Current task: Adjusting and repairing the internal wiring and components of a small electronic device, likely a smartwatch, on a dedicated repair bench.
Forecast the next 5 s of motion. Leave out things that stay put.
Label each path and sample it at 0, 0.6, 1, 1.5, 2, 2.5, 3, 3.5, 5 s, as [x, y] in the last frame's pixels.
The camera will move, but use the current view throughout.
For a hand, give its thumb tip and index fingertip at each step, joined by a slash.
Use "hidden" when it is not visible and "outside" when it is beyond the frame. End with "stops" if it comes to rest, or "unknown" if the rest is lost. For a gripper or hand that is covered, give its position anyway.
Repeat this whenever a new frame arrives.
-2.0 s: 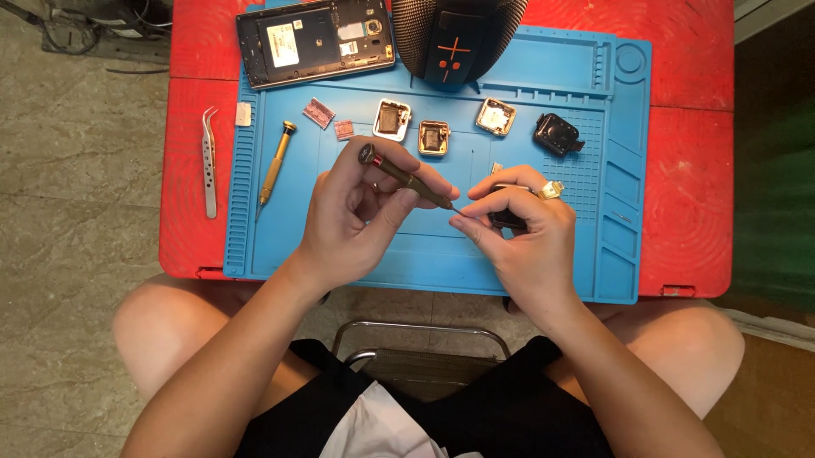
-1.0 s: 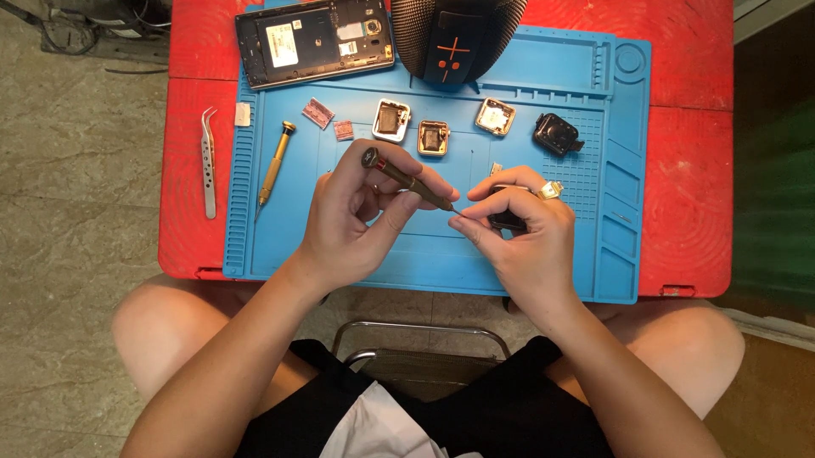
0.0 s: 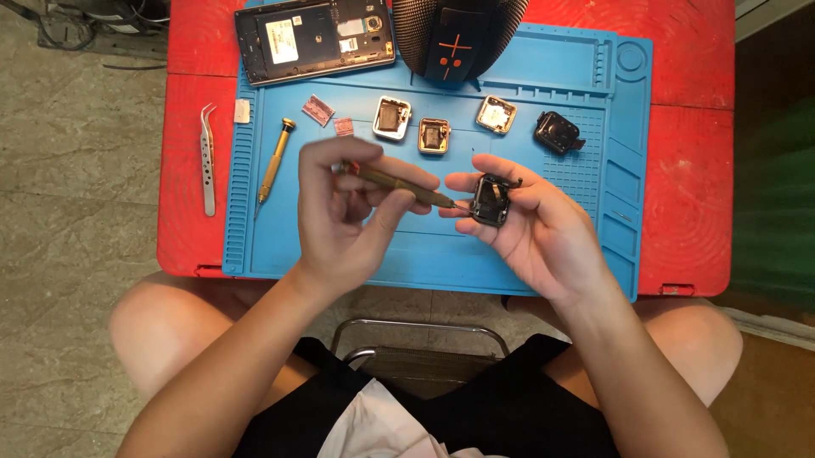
brass screwdriver with red ring: [401, 186] [440, 232] [444, 232] [445, 234] [444, 231] [432, 224] stops
dark open smartwatch case: [490, 201] [474, 215] [476, 216] [474, 216] [474, 219] [471, 214] [475, 215] [475, 213] [485, 209]
left hand: [407, 194]/[374, 165] [451, 243]/[447, 224] [452, 241]/[449, 223] [452, 242]/[447, 224] [452, 240]/[459, 224] [436, 225]/[455, 212] [448, 237]/[462, 216] stops
right hand: [507, 193]/[472, 164] [490, 205]/[455, 183] [491, 206]/[456, 185] [490, 208]/[455, 185] [491, 209]/[454, 184] [486, 204]/[453, 180] [488, 206]/[454, 180] [487, 205]/[455, 178] [474, 206]/[466, 188]

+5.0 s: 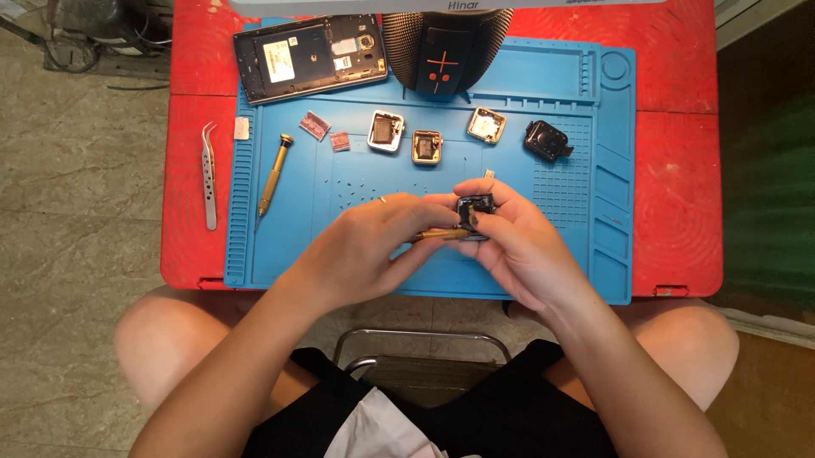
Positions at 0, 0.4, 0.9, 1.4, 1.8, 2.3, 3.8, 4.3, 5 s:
brass screwdriver with red ring: [427, 234] [285, 157] [294, 168] [291, 163] hidden hidden hidden [279, 194] [279, 194]
dark open smartwatch case: [475, 215] [498, 221] [486, 229] [491, 228] [487, 232] [478, 234] [488, 223] [493, 224] [495, 218]
small black watch battery: [383, 131] [383, 131] [383, 131] [383, 131] [383, 131] [383, 127] [371, 113] [453, 205] [434, 221]
left hand: [437, 241]/[451, 223] [303, 154]/[294, 146] [312, 164]/[289, 200] [293, 169]/[274, 174] [328, 146]/[319, 138] [386, 130]/[376, 123] [356, 89]/[365, 121] [440, 188]/[449, 200] [432, 223]/[464, 194]
right hand: [464, 213]/[456, 196] [479, 205]/[470, 206] [485, 190]/[449, 203] [494, 182]/[451, 203] [489, 184]/[447, 205] [484, 192]/[441, 205] [500, 189]/[464, 193] [453, 224]/[455, 220] [465, 217]/[458, 207]

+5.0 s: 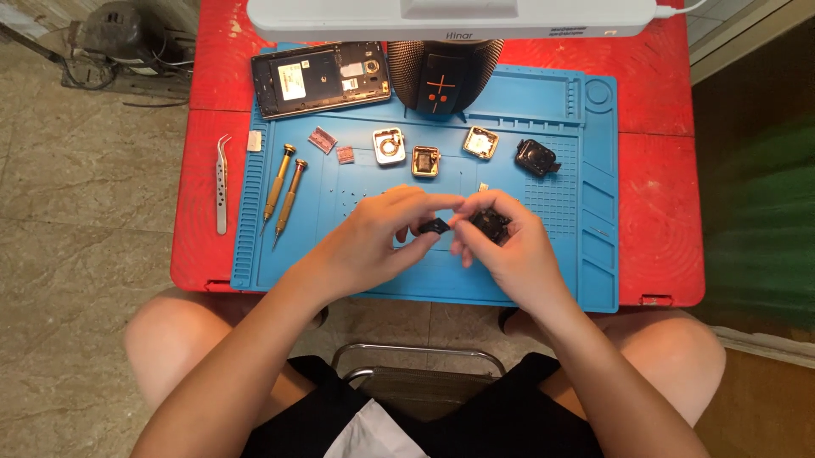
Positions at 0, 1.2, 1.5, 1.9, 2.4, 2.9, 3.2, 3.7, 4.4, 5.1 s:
dark open smartwatch case: [490, 226] [466, 230] [464, 231] [466, 225] [455, 219] [451, 234] [450, 243] [449, 236] stops
small black watch battery: [433, 226] [460, 224] [458, 222] [468, 225] [456, 219] [451, 235] hidden hidden hidden hidden
left hand: [431, 230]/[461, 202] [472, 219]/[466, 210] [469, 217]/[457, 207] [461, 217]/[460, 203] [449, 216]/[448, 192] [445, 224]/[456, 208] [457, 237]/[461, 215] [448, 235]/[460, 200] [450, 233]/[466, 210] [450, 226]/[460, 212]
right hand: [462, 225]/[456, 216] [484, 201]/[444, 183] [482, 201]/[443, 184] [486, 201]/[450, 181] [501, 194]/[442, 181] [458, 220]/[450, 226] [449, 232]/[453, 231] [454, 228]/[450, 225] [453, 235]/[455, 231] [450, 244]/[456, 225]

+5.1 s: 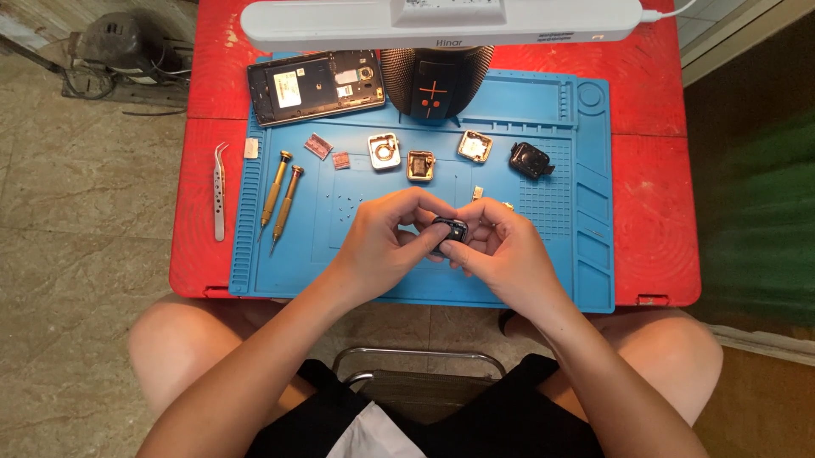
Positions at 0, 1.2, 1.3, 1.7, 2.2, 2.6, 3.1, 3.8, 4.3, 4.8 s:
dark open smartwatch case: [448, 237] [440, 223] [440, 223] [442, 223] [441, 226] [442, 239] [441, 242] [445, 242] [512, 200] [509, 201]
small black watch battery: hidden [441, 224] [441, 224] [443, 224] [442, 227] [444, 240] [442, 248] hidden hidden hidden
left hand: [446, 229]/[456, 215] [420, 201]/[446, 194] [424, 202]/[448, 195] [432, 208]/[451, 193] [429, 204]/[449, 196] [446, 222]/[457, 212] [448, 229]/[457, 217] [450, 231]/[457, 220] [393, 190]/[410, 179] [382, 189]/[398, 185]
right hand: [446, 247]/[452, 227] [456, 249]/[444, 202] [455, 251]/[443, 204] [457, 253]/[444, 201] [470, 232]/[445, 208] [464, 221]/[448, 230] [454, 236]/[448, 234] [450, 232]/[443, 225] [515, 198]/[515, 179] [521, 194]/[513, 180]

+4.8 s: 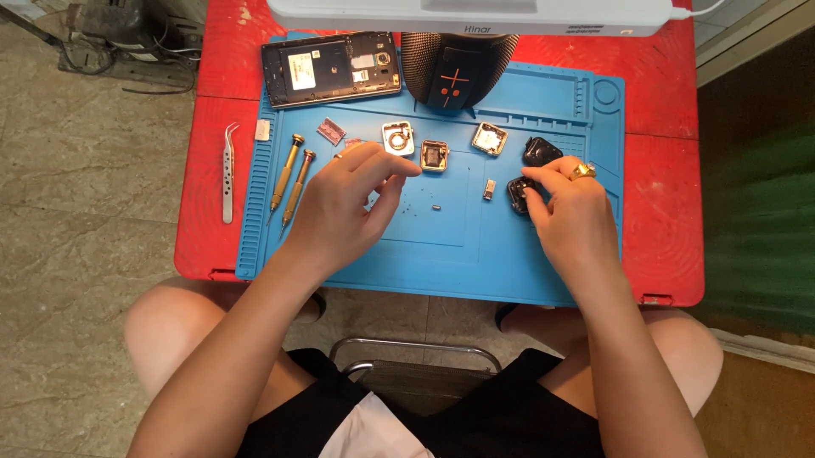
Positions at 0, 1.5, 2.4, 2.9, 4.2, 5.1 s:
pale gold smartwatch case: [489, 139] [495, 161] [490, 206] [487, 210] [469, 219] [473, 213]
tiny metal watch button: [437, 207] [437, 207] [438, 206] hidden [460, 207] hidden
left hand: [397, 177]/[414, 174] [415, 181]/[429, 174] [430, 199]/[424, 203] [432, 201]/[420, 208] [456, 211]/[457, 204] [458, 209]/[452, 191]
right hand: [532, 190]/[525, 175] [491, 173]/[499, 176] [480, 222]/[501, 184] [479, 228]/[495, 189] [459, 228]/[473, 201] [461, 216]/[480, 203]

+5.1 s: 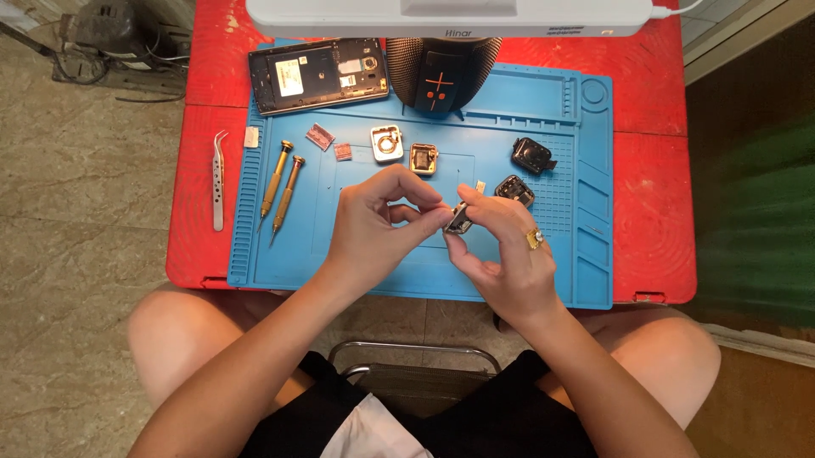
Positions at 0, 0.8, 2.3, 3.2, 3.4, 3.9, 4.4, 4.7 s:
left hand: [445, 213]/[439, 195] [447, 220]/[446, 210] stops
right hand: [448, 220]/[466, 207] [453, 220]/[457, 229] [454, 216]/[466, 230] [454, 221]/[462, 233] [451, 223]/[461, 235] [454, 226]/[463, 239] stops

